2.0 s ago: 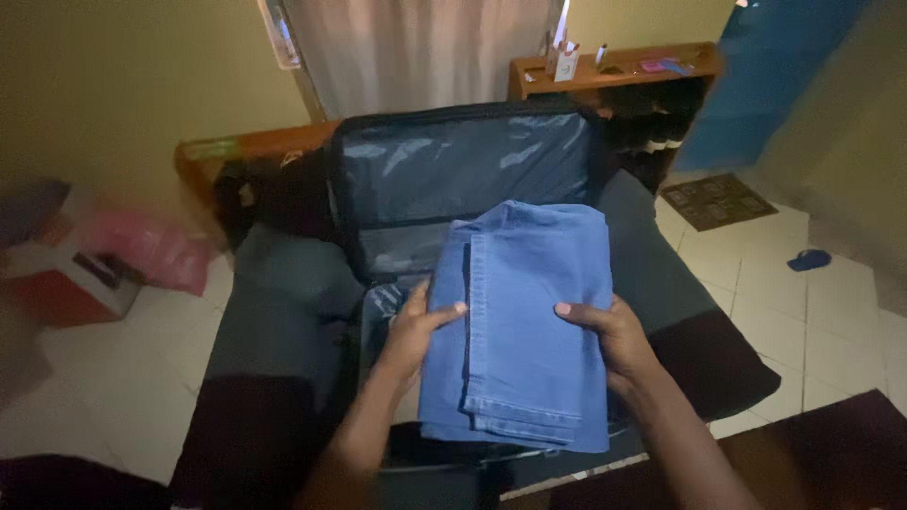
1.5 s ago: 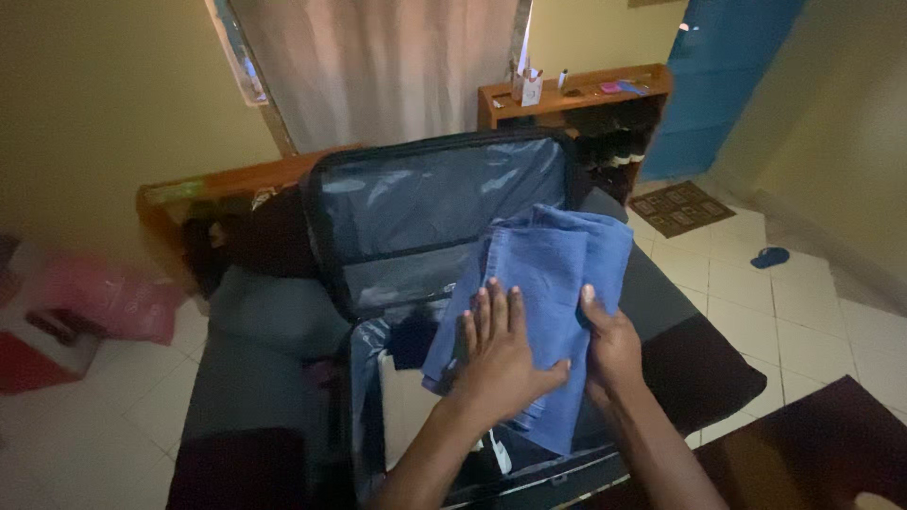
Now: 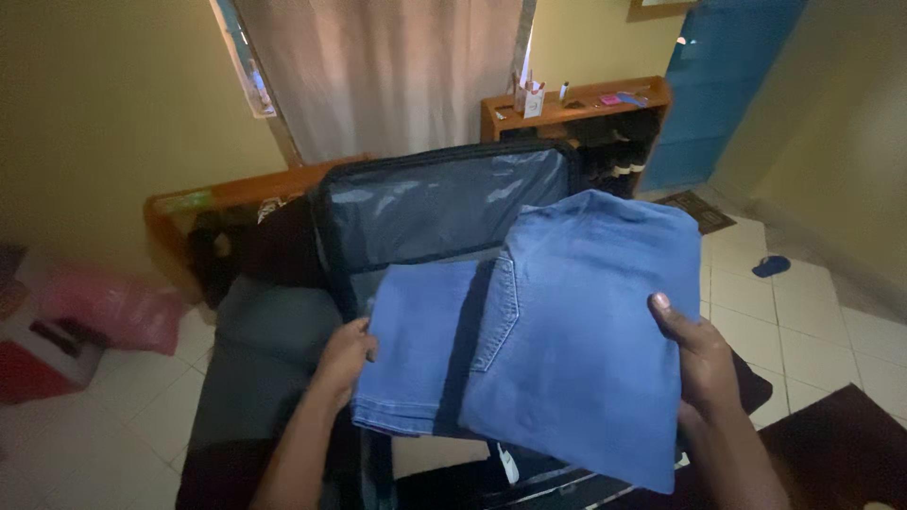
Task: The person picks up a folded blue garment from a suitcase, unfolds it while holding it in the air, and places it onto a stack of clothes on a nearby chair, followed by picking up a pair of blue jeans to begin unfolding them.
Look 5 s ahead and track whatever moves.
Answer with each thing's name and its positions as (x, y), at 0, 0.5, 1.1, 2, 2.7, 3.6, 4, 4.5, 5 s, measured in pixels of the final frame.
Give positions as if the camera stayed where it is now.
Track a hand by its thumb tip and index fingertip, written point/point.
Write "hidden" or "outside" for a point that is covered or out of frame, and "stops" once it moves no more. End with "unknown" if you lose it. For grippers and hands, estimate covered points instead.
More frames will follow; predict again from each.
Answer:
blue jeans: (546, 340) (573, 316) (568, 297) (498, 315) (511, 333) (516, 316) (522, 324) (523, 334) (546, 355)
left hand: (375, 350)/(379, 325) (420, 355)/(407, 331) (427, 300)/(480, 286) (455, 241)/(461, 229) (425, 255)/(435, 242) (428, 298)/(443, 282) (441, 293)/(436, 221) (453, 266)/(472, 259) (499, 308)/(504, 288)
right hand: (657, 295)/(636, 310) (653, 278)/(646, 300) (649, 264)/(631, 264) (609, 276)/(579, 280) (691, 258)/(606, 268) (615, 284)/(603, 241) (651, 281)/(603, 258) (614, 318)/(603, 263) (612, 307)/(601, 285)

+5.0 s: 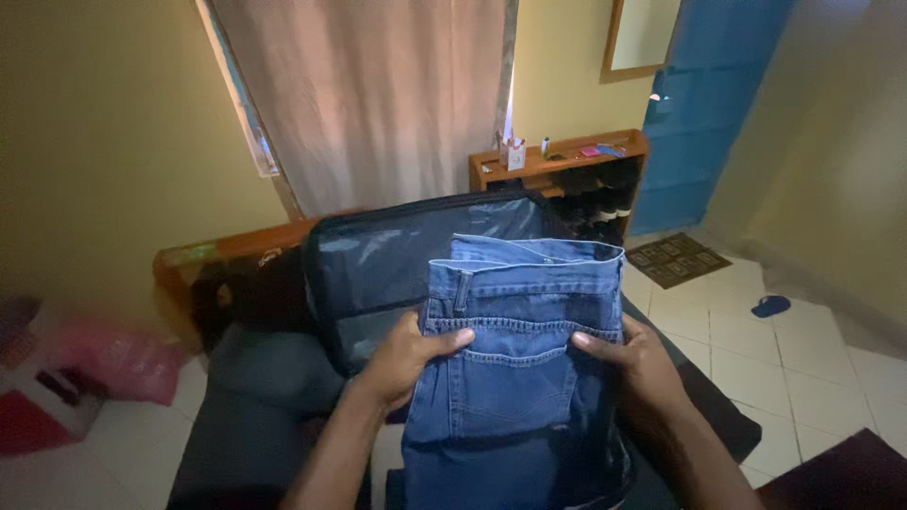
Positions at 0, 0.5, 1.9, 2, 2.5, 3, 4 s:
blue jeans: (514, 382) (529, 319) (575, 363) (606, 373) (718, 356) (666, 447) outside
left hand: (468, 336)/(476, 319) (523, 345)/(525, 331) (541, 278)/(555, 250) (599, 276)/(583, 245) (622, 186)/(644, 199) (594, 397)/(581, 387) (549, 462)/(568, 423)
right hand: (575, 336)/(570, 317) (513, 362)/(527, 318) (661, 385)/(661, 356) (711, 380)/(699, 345) outside/(882, 300) (800, 439)/(803, 412) outside/(767, 497)

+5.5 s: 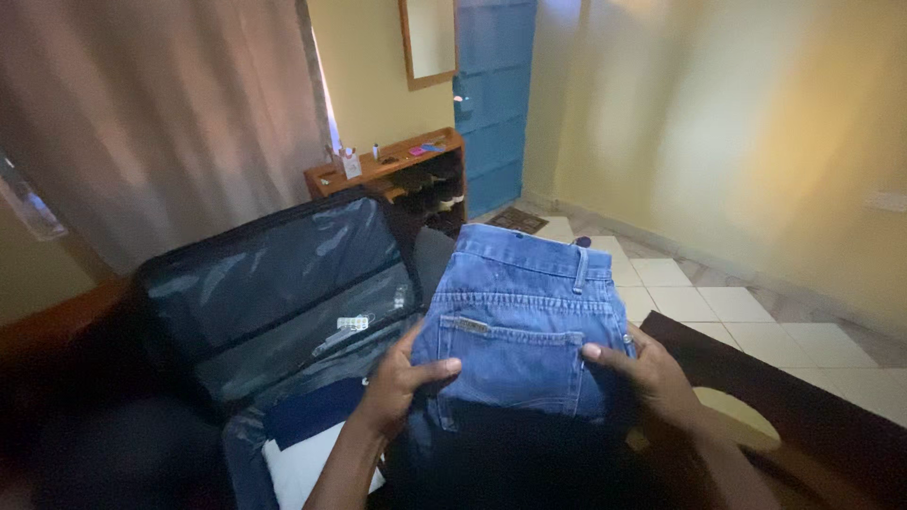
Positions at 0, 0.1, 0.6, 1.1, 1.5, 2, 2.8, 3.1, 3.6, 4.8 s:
blue jeans: (522, 375) (521, 376) (561, 310) (552, 284) (540, 334) (503, 362) (527, 400) (590, 409) (549, 392) (500, 370)
left hand: (455, 364)/(459, 322) (455, 364)/(451, 319) (544, 300)/(516, 268) (549, 300)/(548, 279) (501, 289)/(521, 298) (333, 278)/(353, 284) (383, 311)/(419, 310) (538, 372)/(574, 365) (500, 295)/(522, 286) (463, 288)/(478, 291)
right hand: (586, 346)/(590, 336) (587, 346)/(587, 339) (546, 329)/(548, 297) (529, 352)/(557, 283) (569, 318)/(559, 300) (663, 299)/(649, 305) (706, 272)/(686, 282) (660, 226)/(617, 243) (553, 261)/(533, 281) (591, 333)/(593, 341)

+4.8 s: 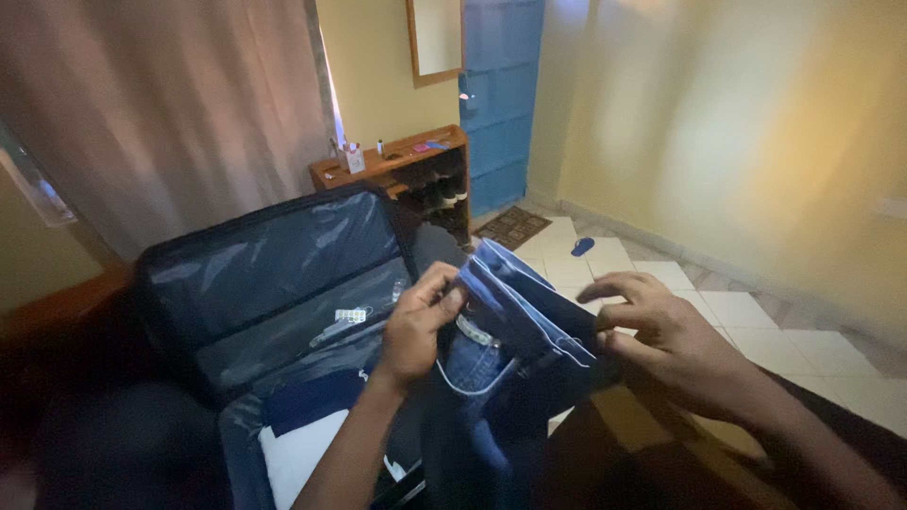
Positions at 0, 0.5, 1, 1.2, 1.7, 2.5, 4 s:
blue jeans: (503, 375) (516, 388) (540, 398) (548, 398) (558, 386) (533, 364) (521, 380)
left hand: (467, 291)/(482, 295) (461, 299)/(475, 305) (510, 336)/(490, 303) (509, 318)/(500, 297) (510, 347)/(503, 331) (532, 300)/(537, 298) (500, 314)/(505, 325)
right hand: (596, 340)/(598, 349) (606, 362)/(616, 347) (598, 314)/(607, 300) (585, 342)/(582, 315) (591, 301)/(597, 287) (537, 363)/(524, 330) (536, 373)/(502, 324)

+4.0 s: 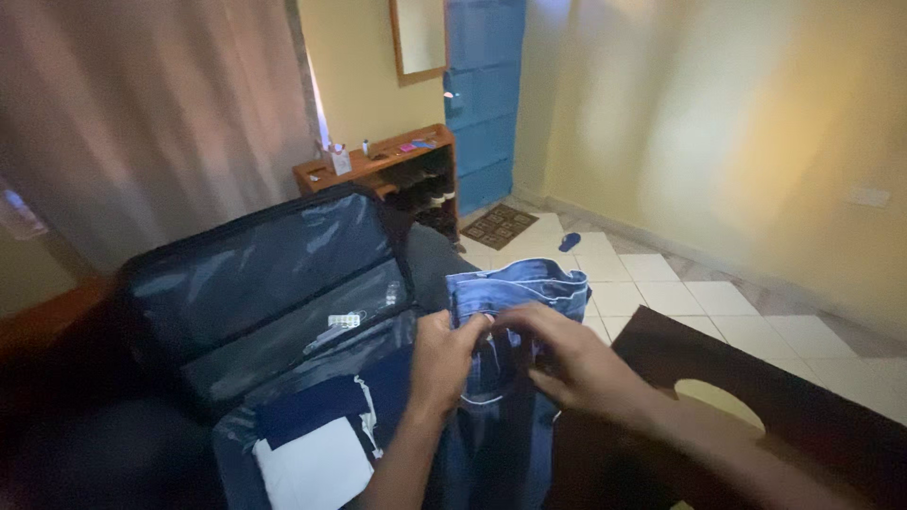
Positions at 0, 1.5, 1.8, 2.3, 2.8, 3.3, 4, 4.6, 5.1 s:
blue jeans: (507, 382) (543, 360) (550, 363) (569, 392) (560, 406) (552, 399) (564, 370) (530, 364) (536, 431)
left hand: (487, 317)/(491, 328) (544, 398)/(534, 387) (568, 409)/(552, 370) (555, 426)/(550, 426) (575, 378)/(562, 385) (566, 380)/(558, 380) (564, 322)/(549, 279) (456, 295)/(460, 291) (440, 305)/(456, 315)
right hand: (522, 376)/(489, 328) (525, 329)/(518, 320) (574, 325)/(552, 303) (575, 321)/(553, 318) (578, 314)/(559, 301) (601, 299)/(579, 293) (583, 323)/(558, 293) (619, 315)/(607, 297) (685, 306)/(699, 301)

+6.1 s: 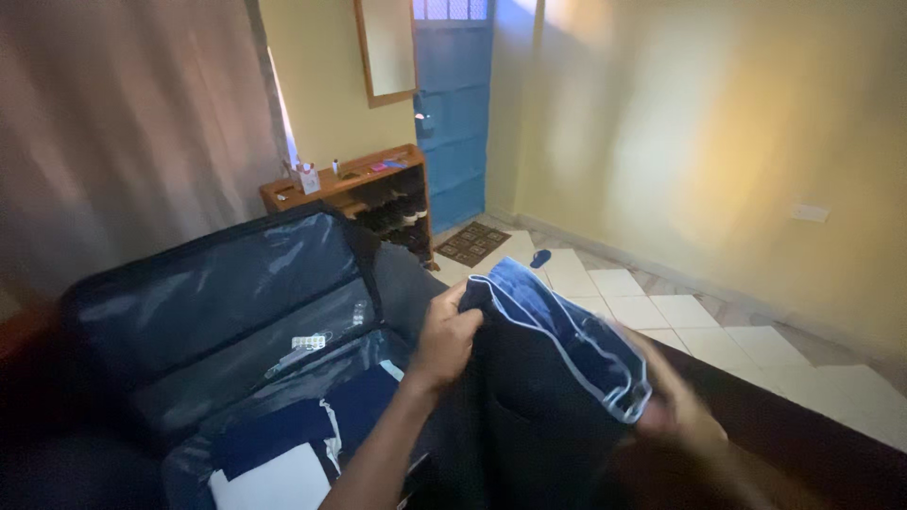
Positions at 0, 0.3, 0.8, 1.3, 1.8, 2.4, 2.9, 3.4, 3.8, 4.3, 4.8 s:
blue jeans: (546, 397) (546, 392) (547, 410) (558, 401) (523, 389) (532, 398) (531, 400) (518, 387) (535, 394) (532, 398) (521, 342)
left hand: (480, 314)/(502, 301) (469, 317)/(490, 287) (472, 359)/(478, 321) (535, 354)/(530, 318) (506, 311)/(506, 297) (518, 308)/(520, 279) (512, 308)/(513, 284) (500, 305)/(501, 292) (476, 292)/(471, 294) (442, 276)/(442, 293) (555, 340)/(540, 316)
right hand: (605, 375)/(595, 329) (591, 358)/(612, 349) (576, 347)/(579, 330) (627, 297)/(615, 300) (599, 328)/(584, 324) (497, 409)/(511, 399) (513, 409)/(526, 399) (571, 337)/(589, 285) (558, 312)/(554, 307) (549, 326)/(542, 311) (508, 352)/(523, 335)

